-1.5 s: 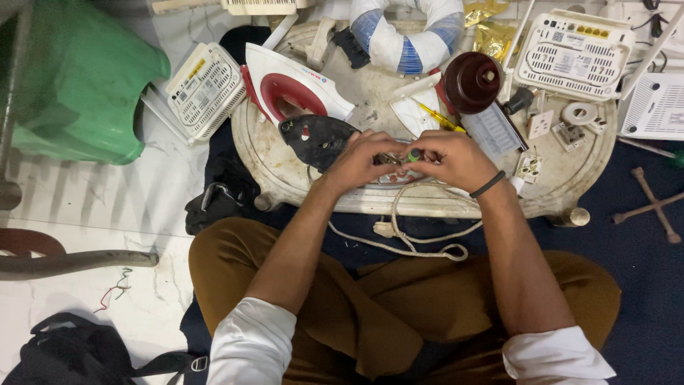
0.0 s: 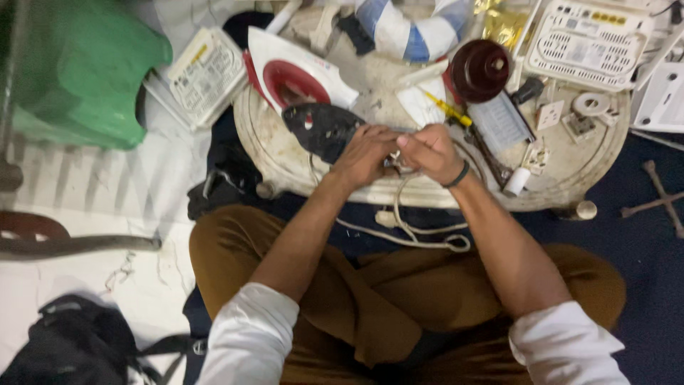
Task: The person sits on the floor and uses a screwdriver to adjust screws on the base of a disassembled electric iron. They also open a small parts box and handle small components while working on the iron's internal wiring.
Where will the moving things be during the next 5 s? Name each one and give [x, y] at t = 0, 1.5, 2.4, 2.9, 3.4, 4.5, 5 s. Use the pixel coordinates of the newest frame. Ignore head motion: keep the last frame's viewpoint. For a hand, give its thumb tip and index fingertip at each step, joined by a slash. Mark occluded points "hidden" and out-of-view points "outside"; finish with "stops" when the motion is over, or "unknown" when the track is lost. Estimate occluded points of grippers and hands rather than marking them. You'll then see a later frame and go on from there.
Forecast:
green-handled screwdriver: hidden hidden hidden hidden [432, 144] [452, 123] [426, 132]
black plastic iron inner cover: [321, 130] [323, 129] [327, 127] [339, 126] [341, 128] [333, 114] [331, 116]
left hand: [395, 175]/[409, 145] [391, 183]/[402, 128] [390, 186]/[403, 132] [386, 184]/[405, 128] [404, 174]/[408, 128] [369, 135]/[381, 114] [364, 150]/[376, 128]
right hand: [403, 138]/[418, 166] [408, 128]/[403, 158] [405, 140]/[421, 168] [406, 140]/[421, 167] [470, 96]/[454, 121] [501, 89]/[488, 77] [455, 99]/[450, 96]

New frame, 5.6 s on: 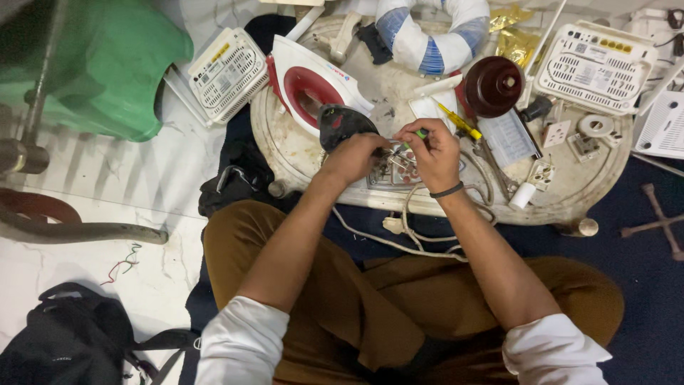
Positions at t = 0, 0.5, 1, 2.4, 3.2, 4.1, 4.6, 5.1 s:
green-handled screwdriver: [414, 137] [409, 141] [406, 141] [393, 143] [395, 149] hidden hidden hidden
black plastic iron inner cover: [345, 126] [344, 124] [343, 125] [338, 126] [336, 123] [330, 124] stops
left hand: [374, 161]/[389, 146] [374, 153]/[386, 146] [381, 158]/[391, 148] [390, 158]/[390, 150] [387, 163]/[394, 148] [387, 154]/[386, 148] stops
right hand: [405, 135]/[410, 128] [401, 140]/[402, 134] [395, 141]/[397, 132] [402, 118]/[391, 134] [410, 105]/[419, 140] [389, 117]/[403, 147] [399, 110]/[395, 139] [382, 126]/[402, 153]

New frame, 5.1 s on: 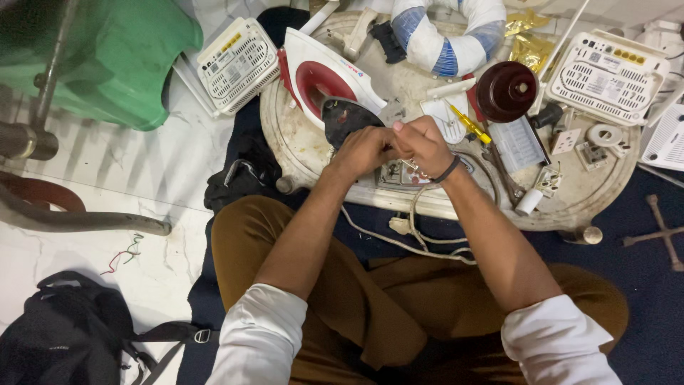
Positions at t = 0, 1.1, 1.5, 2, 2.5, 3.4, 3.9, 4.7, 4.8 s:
green-handled screwdriver: hidden hidden [444, 135] [479, 155] [478, 164] [473, 154] [474, 148] [454, 147] [450, 166]
black plastic iron inner cover: [348, 120] [351, 120] [354, 124] [367, 124] stops
metal iron base plate: [413, 172] [418, 173] [428, 169] [463, 155] stops
left hand: [402, 156]/[399, 148] [408, 156]/[398, 147] [412, 158]/[413, 150] [437, 177]/[448, 165] [439, 184]/[444, 175] [440, 175]/[446, 169] [440, 173]/[445, 167] [426, 134]/[434, 125] [429, 137]/[438, 131]
right hand: [400, 125]/[418, 153] [399, 125]/[420, 151] [511, 89]/[490, 122] [556, 115]/[535, 143] [551, 119]/[533, 144] [546, 118]/[523, 136] [535, 117]/[514, 134] [471, 155]/[462, 144] [466, 166]/[458, 161]

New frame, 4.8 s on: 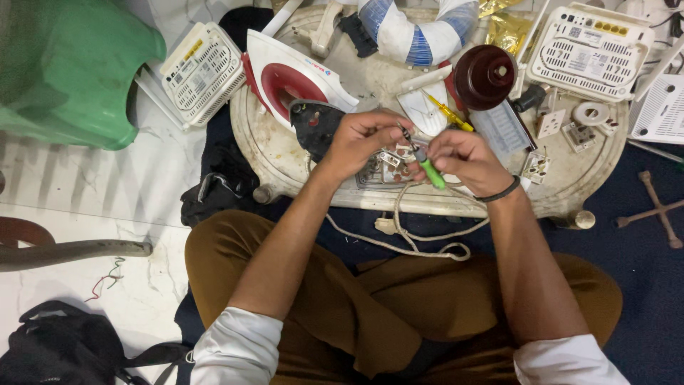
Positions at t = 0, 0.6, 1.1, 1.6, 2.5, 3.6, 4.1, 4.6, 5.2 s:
green-handled screwdriver: [423, 161] [421, 180] [422, 180] [385, 165] [337, 163] [378, 140] stops
black plastic iron inner cover: [317, 127] [317, 127] [317, 127] [317, 127] [327, 131] [344, 142] [348, 146] [349, 150] [352, 145]
metal iron base plate: [399, 165] [399, 165] [399, 165] [399, 165] [412, 159] [405, 160] [405, 160] hidden hidden
clear plastic screwdriver bit box: [501, 128] [501, 128] [501, 128] [501, 128] [491, 123] [416, 138] [417, 140] [412, 142] [420, 139]
left hand: [398, 133]/[408, 125] [408, 146]/[422, 137] [410, 148]/[424, 138] [399, 128]/[411, 124] [383, 179]/[402, 138] [398, 157]/[391, 109] [402, 157]/[397, 116] stops
right hand: [439, 161]/[431, 156] [418, 174]/[403, 149] [415, 178]/[402, 146] [447, 125]/[455, 122] [473, 148]/[509, 107] [416, 160]/[415, 136] stops

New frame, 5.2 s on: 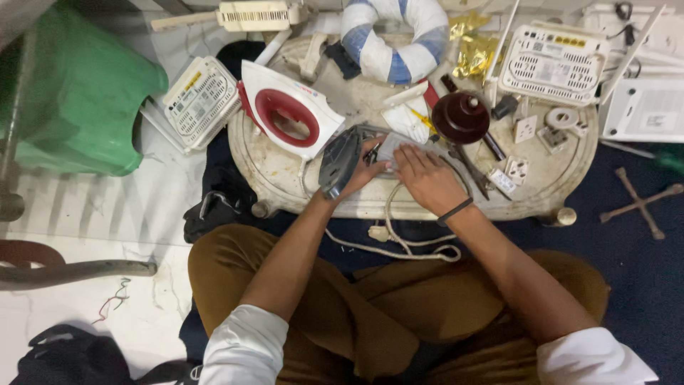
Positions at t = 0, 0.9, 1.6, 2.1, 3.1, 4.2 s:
left hand: [390, 168]/[384, 137] [390, 151]/[391, 133] [380, 148]/[388, 135] [387, 164]/[395, 154] [380, 162]/[390, 154] [383, 162]/[391, 138]
right hand: [399, 173]/[402, 150] [427, 133]/[420, 124] [410, 146]/[405, 134] [397, 155]/[396, 148] [409, 148]/[407, 145] [402, 158]/[404, 153]

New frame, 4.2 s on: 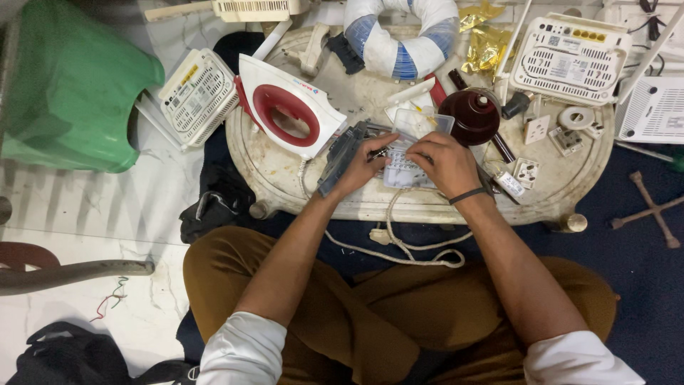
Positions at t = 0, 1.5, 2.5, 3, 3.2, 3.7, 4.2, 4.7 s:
left hand: [389, 160]/[399, 135] [390, 162]/[397, 136] [385, 149]/[385, 136] [380, 144]/[381, 141] [380, 145]/[382, 143] [379, 144]/[382, 154] [380, 143]/[375, 162] [380, 143]/[381, 161]
right hand: [409, 158]/[412, 152] [430, 145]/[426, 136] [429, 145]/[439, 145] [433, 139]/[440, 143] [433, 140]/[440, 142] [436, 136]/[442, 138] [433, 136]/[440, 138] [431, 137]/[437, 139]

